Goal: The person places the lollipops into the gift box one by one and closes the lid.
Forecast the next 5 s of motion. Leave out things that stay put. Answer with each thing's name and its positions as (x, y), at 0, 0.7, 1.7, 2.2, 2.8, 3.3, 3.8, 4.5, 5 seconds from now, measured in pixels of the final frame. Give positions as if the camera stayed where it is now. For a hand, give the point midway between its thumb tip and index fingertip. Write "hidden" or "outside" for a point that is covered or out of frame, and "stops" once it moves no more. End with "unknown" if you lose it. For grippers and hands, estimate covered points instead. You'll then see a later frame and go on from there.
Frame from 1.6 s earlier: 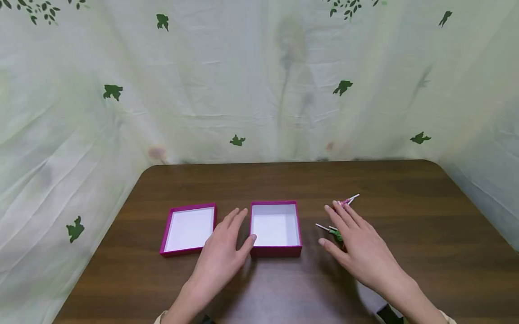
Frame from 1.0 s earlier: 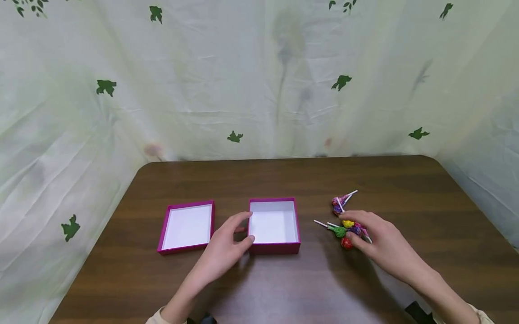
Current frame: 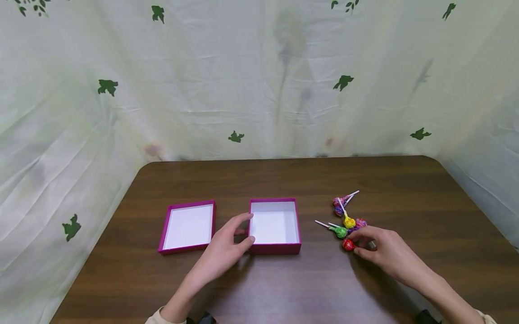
red lollipop: (348, 245) (348, 247) (331, 230) (316, 223) (296, 214) (279, 211) (265, 212) (259, 213) (258, 215)
right hand: (342, 247) (337, 250) (322, 232) (306, 225) (285, 217) (269, 214) (255, 215) (249, 216) (249, 216)

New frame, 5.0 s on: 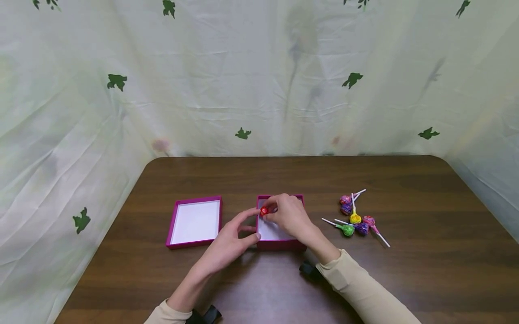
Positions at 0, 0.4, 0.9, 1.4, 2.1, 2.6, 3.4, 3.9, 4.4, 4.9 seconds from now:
right hand: (256, 213) (256, 214) (257, 214) (261, 210) (286, 214) (314, 221) (354, 226) (362, 225) (362, 222) (358, 220)

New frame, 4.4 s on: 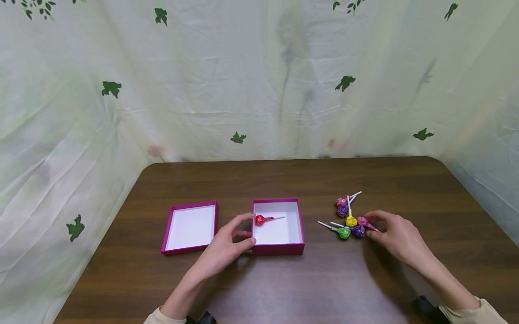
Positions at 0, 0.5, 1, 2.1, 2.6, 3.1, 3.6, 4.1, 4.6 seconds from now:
pink lollipop: (365, 223) (364, 221) (365, 220) (336, 217) (318, 215) (296, 214) (277, 215) (265, 219) (261, 223)
right hand: (357, 224) (353, 222) (356, 221) (329, 218) (311, 218) (289, 217) (269, 217) (259, 221) (253, 226)

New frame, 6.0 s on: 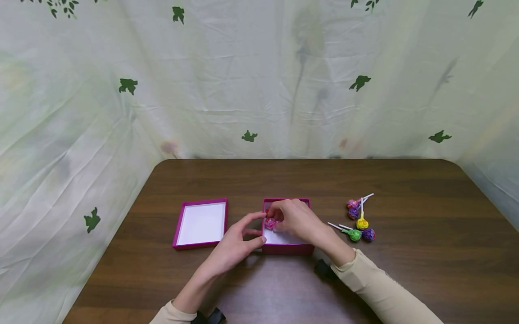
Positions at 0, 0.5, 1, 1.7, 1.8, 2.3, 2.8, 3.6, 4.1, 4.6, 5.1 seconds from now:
yellow lollipop: (362, 223) (362, 223) (362, 223) (362, 223) (362, 223) (362, 223) (366, 222) (368, 217) (362, 215) (348, 213) (330, 215)
right hand: (264, 223) (268, 217) (286, 216) (337, 220) (343, 220) (356, 221) (357, 225) (357, 219) (352, 219) (338, 217) (321, 220)

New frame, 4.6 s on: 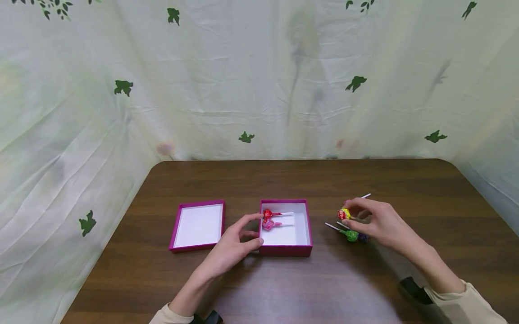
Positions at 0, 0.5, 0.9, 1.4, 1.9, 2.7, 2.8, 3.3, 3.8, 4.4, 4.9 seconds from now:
yellow lollipop: (345, 214) (326, 216) (310, 219) (287, 223) (274, 224) (267, 231) stops
right hand: (335, 217) (318, 221) (300, 223) (277, 228) (265, 229) (259, 235) (259, 236) (261, 233) (264, 230) (285, 218) (321, 215)

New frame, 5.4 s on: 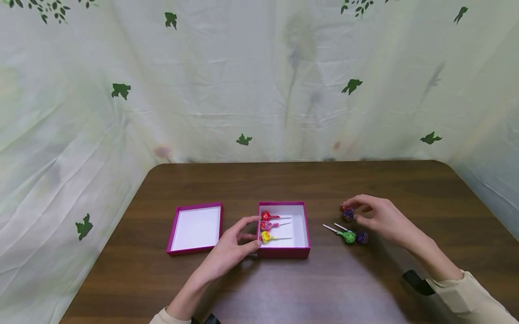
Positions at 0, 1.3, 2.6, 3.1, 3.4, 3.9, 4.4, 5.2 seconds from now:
purple lollipop: (348, 215) (350, 215) (318, 212) (298, 216) (286, 215) (272, 228) (268, 238) (268, 241)
right hand: (342, 212) (340, 217) (309, 216) (290, 219) (278, 219) (263, 232) (262, 239) (264, 241)

